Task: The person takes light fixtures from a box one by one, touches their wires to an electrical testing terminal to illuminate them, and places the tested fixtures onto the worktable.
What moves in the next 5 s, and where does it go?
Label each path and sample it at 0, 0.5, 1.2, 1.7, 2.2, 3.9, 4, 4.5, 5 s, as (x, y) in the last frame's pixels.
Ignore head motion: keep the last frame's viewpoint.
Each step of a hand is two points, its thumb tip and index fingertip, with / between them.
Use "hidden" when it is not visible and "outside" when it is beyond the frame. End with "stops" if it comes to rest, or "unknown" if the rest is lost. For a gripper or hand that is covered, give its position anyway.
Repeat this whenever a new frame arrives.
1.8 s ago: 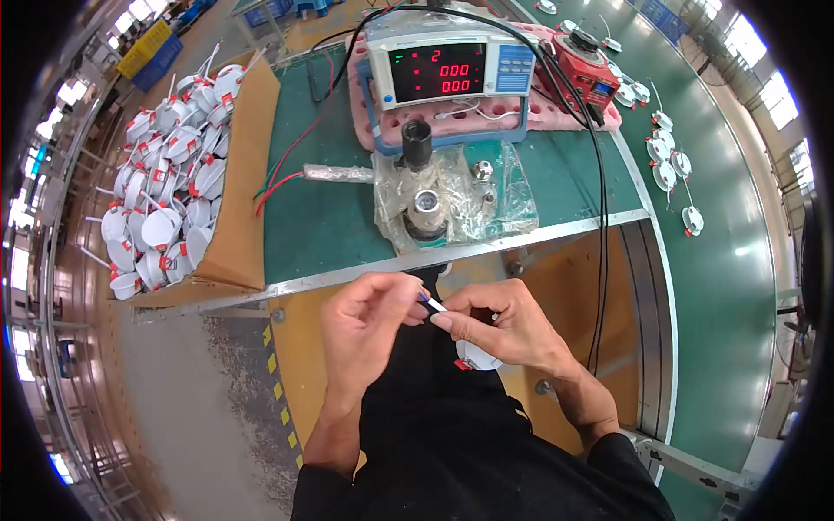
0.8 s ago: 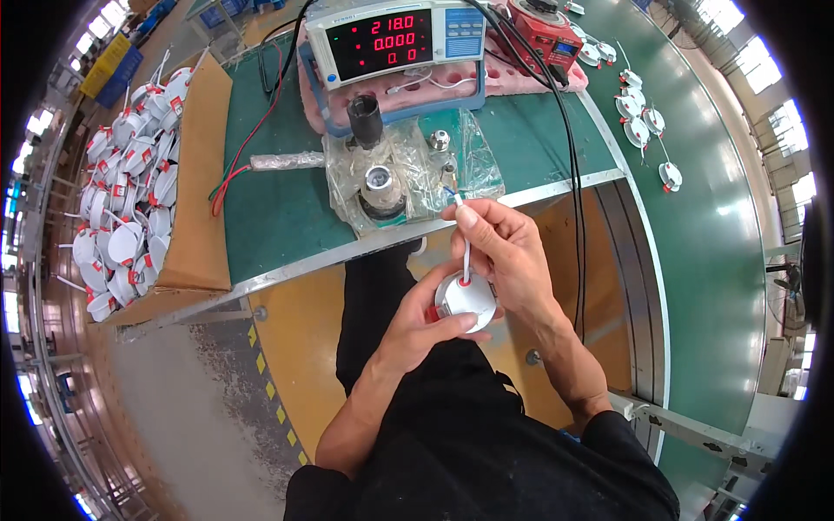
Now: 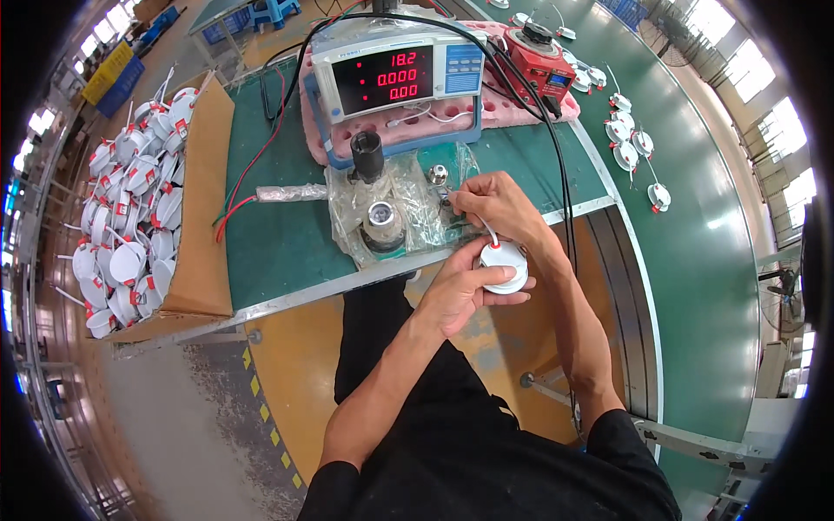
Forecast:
white round light fixture with red clips: (503, 267) (504, 261) (503, 261) (503, 262) (502, 263) (506, 266) (515, 267) (632, 178) (635, 169)
left hand: (511, 270)/(518, 245) (510, 262)/(517, 239) (507, 263)/(513, 239) (508, 263)/(512, 239) (508, 263)/(514, 240) (510, 264)/(515, 242) (505, 275)/(498, 244) (318, 361)/(315, 319) (121, 285)/(104, 264)
right hand: (455, 196)/(466, 216) (457, 196)/(466, 214) (460, 199)/(467, 214) (461, 201)/(468, 217) (460, 200)/(469, 216) (461, 198)/(466, 214) (492, 190)/(492, 209) (659, 193)/(665, 187) (595, 202)/(588, 189)

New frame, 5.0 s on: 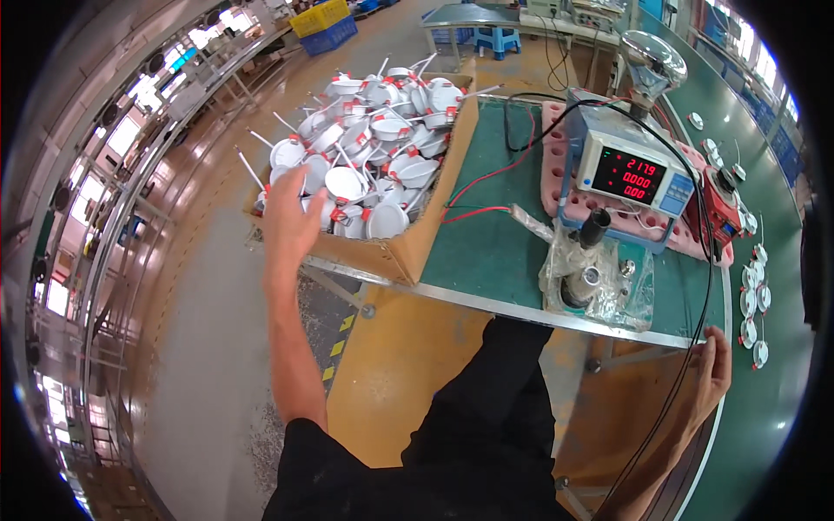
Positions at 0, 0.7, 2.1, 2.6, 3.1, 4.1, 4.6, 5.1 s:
white round light fixture with red clips: hidden (332, 190) (606, 398) (600, 395) (610, 410) (640, 360) stops
left hand: (321, 198)/(312, 170) (352, 193)/(348, 181) (603, 324)/(599, 322) (599, 399)/(610, 370) (617, 422)/(631, 397) (646, 366)/(658, 344) (642, 360)/(655, 338) (646, 360)/(659, 337)
right hand: (713, 342)/(713, 330) (661, 342)/(657, 333) (603, 355)/(590, 351) (636, 333)/(616, 334) (642, 331)/(624, 340) (629, 298)/(626, 306) (628, 295)/(625, 304) (630, 294)/(632, 303)

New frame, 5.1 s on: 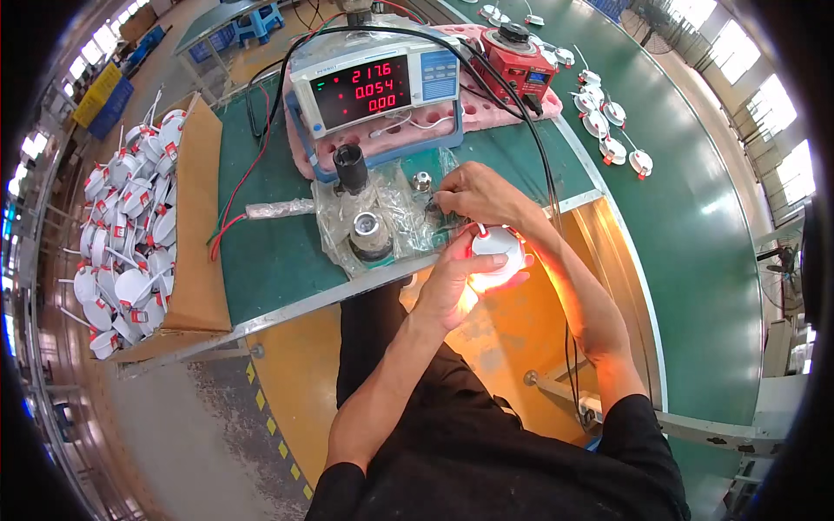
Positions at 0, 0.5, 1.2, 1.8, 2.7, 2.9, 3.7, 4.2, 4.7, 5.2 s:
white round light fixture with red clips: (496, 254) (499, 256) (497, 255) (495, 254) (496, 257) (497, 259) (498, 260) (497, 261) (495, 256) (634, 184)
left hand: (500, 260)/(504, 226) (503, 259)/(509, 227) (499, 263)/(505, 229) (502, 265)/(505, 226) (501, 262)/(506, 225) (503, 264)/(507, 228) (503, 264)/(505, 230) (502, 265)/(505, 231) (502, 260)/(504, 225) (252, 350)/(252, 325)
right hand: (446, 201)/(456, 207) (445, 203)/(454, 208) (445, 197)/(452, 217) (448, 204)/(462, 215) (448, 206)/(462, 215) (446, 205)/(462, 215) (446, 206)/(456, 216) (446, 208)/(456, 216) (449, 202)/(463, 210) (664, 167)/(659, 160)

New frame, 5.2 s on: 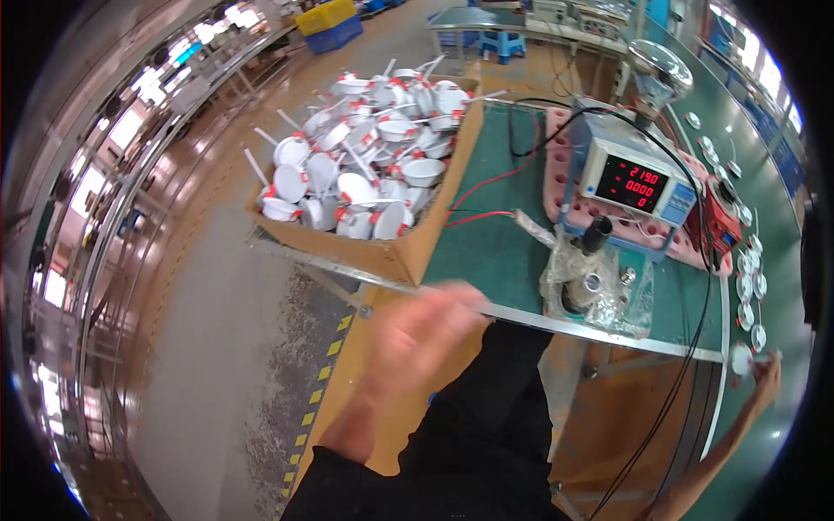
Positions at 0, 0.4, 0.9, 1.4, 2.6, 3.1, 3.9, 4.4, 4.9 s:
white round light fixture with red clips: (742, 359) (762, 375) stops
white round light fixture with red clips: hidden hidden hidden hidden (574, 357) (589, 407) (608, 389) (626, 369) (632, 362)
left hand: (456, 319)/(466, 300) (300, 185)/(272, 164) (324, 188)/(314, 178) (371, 177)/(347, 170) (567, 337)/(560, 328) (590, 318)/(588, 321) (601, 392)/(616, 358) (629, 378)/(644, 349) (634, 362)/(648, 340)
right hand: (768, 355)/(767, 348) (742, 345)/(747, 334) (614, 315)/(614, 293) (577, 342)/(574, 324) (571, 331)/(576, 307) (595, 364)/(583, 361) (634, 318)/(618, 335) (628, 305)/(627, 322) (624, 301)/(625, 316)

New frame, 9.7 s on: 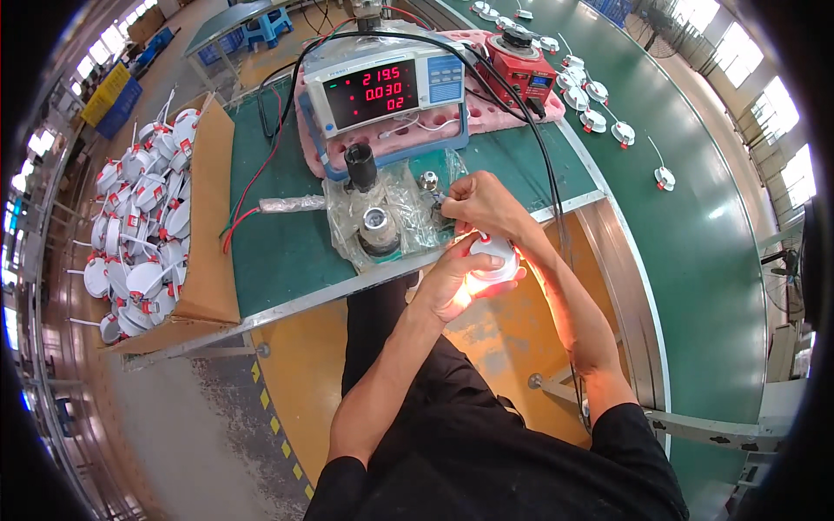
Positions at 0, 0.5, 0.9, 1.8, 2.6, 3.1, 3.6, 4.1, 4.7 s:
white round light fixture with red clips: (493, 259) (493, 260) (492, 260) (493, 258) (620, 224) (627, 146) stops
white round light fixture with red clips: (96, 276) (96, 276) (96, 276) (96, 276) (96, 276) (96, 276) (96, 276) (101, 275) (347, 319)
left hand: (497, 260)/(503, 236) (497, 260)/(503, 235) (497, 258)/(503, 236) (492, 252)/(501, 232) (446, 304)/(468, 269) (297, 346)/(292, 312) (118, 355)/(106, 351) (106, 277)/(90, 258) (346, 322)/(317, 285)
right hand: (447, 208)/(453, 216) (448, 209)/(454, 217) (448, 210)/(455, 218) (449, 208)/(465, 219) (599, 157)/(603, 178) (614, 183)/(603, 188) (501, 252)/(494, 264) (387, 328)/(387, 327) (360, 310)/(345, 274)

